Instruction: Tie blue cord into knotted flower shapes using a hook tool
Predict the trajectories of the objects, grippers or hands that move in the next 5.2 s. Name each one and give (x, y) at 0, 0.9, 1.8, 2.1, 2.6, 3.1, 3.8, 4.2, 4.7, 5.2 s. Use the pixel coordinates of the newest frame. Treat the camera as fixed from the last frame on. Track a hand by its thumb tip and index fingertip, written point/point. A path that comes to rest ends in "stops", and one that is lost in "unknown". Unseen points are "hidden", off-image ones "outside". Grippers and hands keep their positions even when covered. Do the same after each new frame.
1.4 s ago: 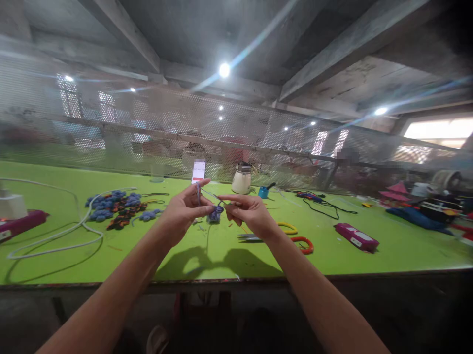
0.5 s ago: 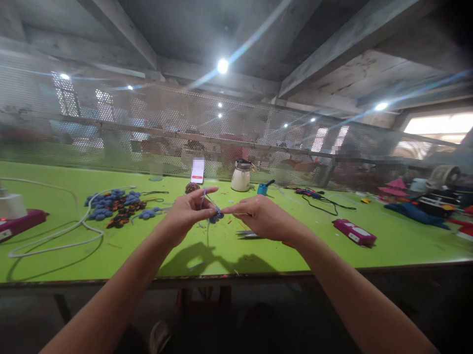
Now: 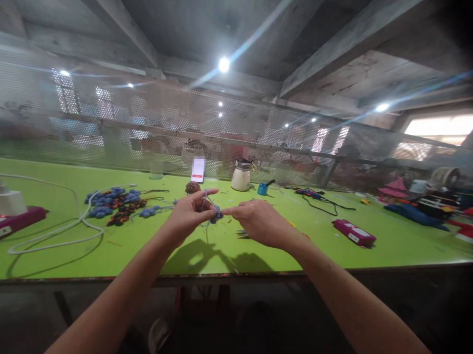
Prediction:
green-handled crochet hook: (228, 211) (225, 211) (231, 212) (232, 214) (234, 219) (231, 217) (228, 217) (227, 212) (225, 216) (226, 218)
left hand: (221, 210)/(218, 191) (221, 212)/(217, 189) (228, 213)/(219, 188) (226, 212)/(220, 191) (227, 215)/(228, 201) (225, 217)/(225, 201) (220, 218)/(221, 207) (219, 216)/(214, 211) (224, 220)/(213, 196) (223, 220)/(210, 193)
right hand: (240, 215)/(222, 213) (226, 216)/(218, 211) (236, 216)/(230, 215) (243, 218)/(239, 222) (233, 222)/(230, 224) (233, 222)/(223, 215) (228, 220)/(226, 220) (227, 216)/(226, 217) (228, 221)/(218, 215) (223, 219)/(222, 220)

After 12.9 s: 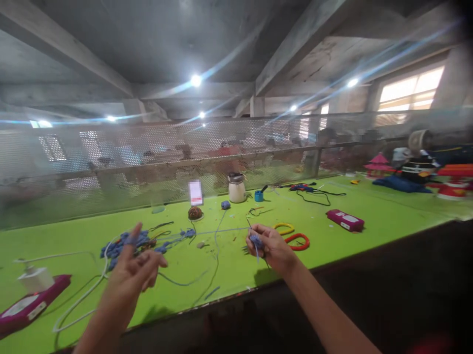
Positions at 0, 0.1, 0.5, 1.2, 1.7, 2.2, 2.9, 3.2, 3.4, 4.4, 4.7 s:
blue cord flower piece with trailing cord: (256, 241) (257, 243) (255, 253) (261, 264) (230, 254) (218, 224) (214, 230) (211, 234) (212, 235) (213, 238) (214, 239)
green-handled crochet hook: (255, 235) (256, 237) (253, 242) (254, 247) (224, 240) (216, 213) (217, 224) (217, 230) stops
right hand: (252, 233)/(253, 237) (253, 235)/(255, 240) (251, 242)/(253, 246) (254, 252)/(255, 254) (222, 245)/(226, 248) (215, 217)/(218, 222) (217, 226)/(214, 228) (216, 235)/(212, 231) (218, 237)/(214, 234) (215, 232)/(218, 234) (215, 235)/(218, 237)

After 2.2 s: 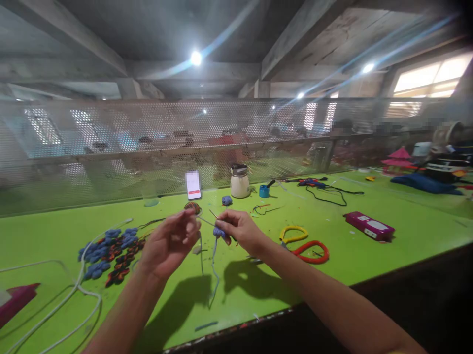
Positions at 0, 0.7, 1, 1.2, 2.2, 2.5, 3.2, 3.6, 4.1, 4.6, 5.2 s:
blue cord flower piece with trailing cord: (219, 232) (213, 237) (210, 241) (211, 243) (212, 245) (213, 247) (212, 246) (211, 248) (209, 247) stops
green-handled crochet hook: (217, 217) (217, 229) (216, 237) (217, 238) (217, 237) (217, 240) (216, 233) (219, 234) (222, 235) stops
left hand: (188, 217)/(191, 218) (218, 238)/(200, 208) (217, 238)/(198, 212) (218, 240)/(198, 211) (214, 239)/(201, 217) (216, 242)/(204, 217) (215, 238)/(205, 215) (213, 240)/(203, 216) (212, 239)/(202, 214) (209, 240)/(202, 215) (208, 240)/(205, 216)
right hand: (215, 224)/(218, 228) (217, 233)/(214, 233) (216, 243)/(210, 237) (218, 247)/(213, 241) (215, 239)/(217, 240) (215, 243)/(218, 245) (217, 238)/(218, 238) (222, 240)/(219, 238) (226, 240)/(222, 238) (228, 242)/(223, 241) (230, 242)/(220, 244)

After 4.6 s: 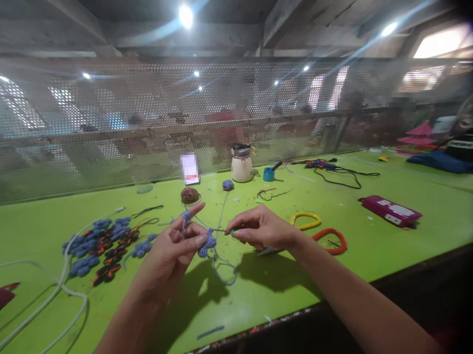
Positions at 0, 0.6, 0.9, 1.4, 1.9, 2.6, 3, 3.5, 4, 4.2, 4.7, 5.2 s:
left hand: (209, 237)/(200, 204) (207, 238)/(203, 206) (209, 237)/(207, 210) (209, 237)/(206, 207) (209, 233)/(203, 205) (213, 234)/(201, 202) (211, 231)/(200, 204) (209, 231)/(199, 206) (211, 233)/(206, 215) (211, 232)/(205, 210) (214, 234)/(203, 204) (217, 236)/(206, 206)
right hand: (233, 237)/(226, 235) (235, 238)/(222, 238) (237, 242)/(224, 245) (231, 243)/(222, 238) (229, 243)/(222, 238) (227, 239)/(220, 235) (227, 240)/(220, 235) (226, 241)/(219, 237) (222, 235)/(217, 233) (221, 234)/(214, 230) (219, 236)/(209, 224) (220, 232)/(209, 224)

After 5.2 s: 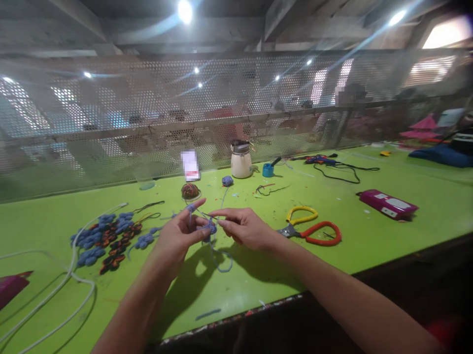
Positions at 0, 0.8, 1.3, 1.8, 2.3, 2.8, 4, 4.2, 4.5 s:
green-handled crochet hook: (217, 219) (216, 219) (217, 220) (217, 218) (217, 216) (220, 220) (218, 225) (218, 227) (220, 229)
left hand: (214, 227)/(205, 200) (214, 227)/(205, 201) (214, 227)/(204, 200) (212, 228)/(203, 202) (211, 223)/(202, 201) (212, 228)/(218, 206) (205, 226)/(208, 214) (206, 227)/(209, 215) (209, 230)/(212, 218)
right hand: (217, 223)/(207, 217) (219, 225)/(208, 217) (219, 227)/(208, 217) (218, 224)/(208, 215) (217, 222)/(208, 213) (217, 222)/(210, 219) (221, 233)/(209, 223) (223, 232)/(208, 227) (228, 232)/(212, 229)

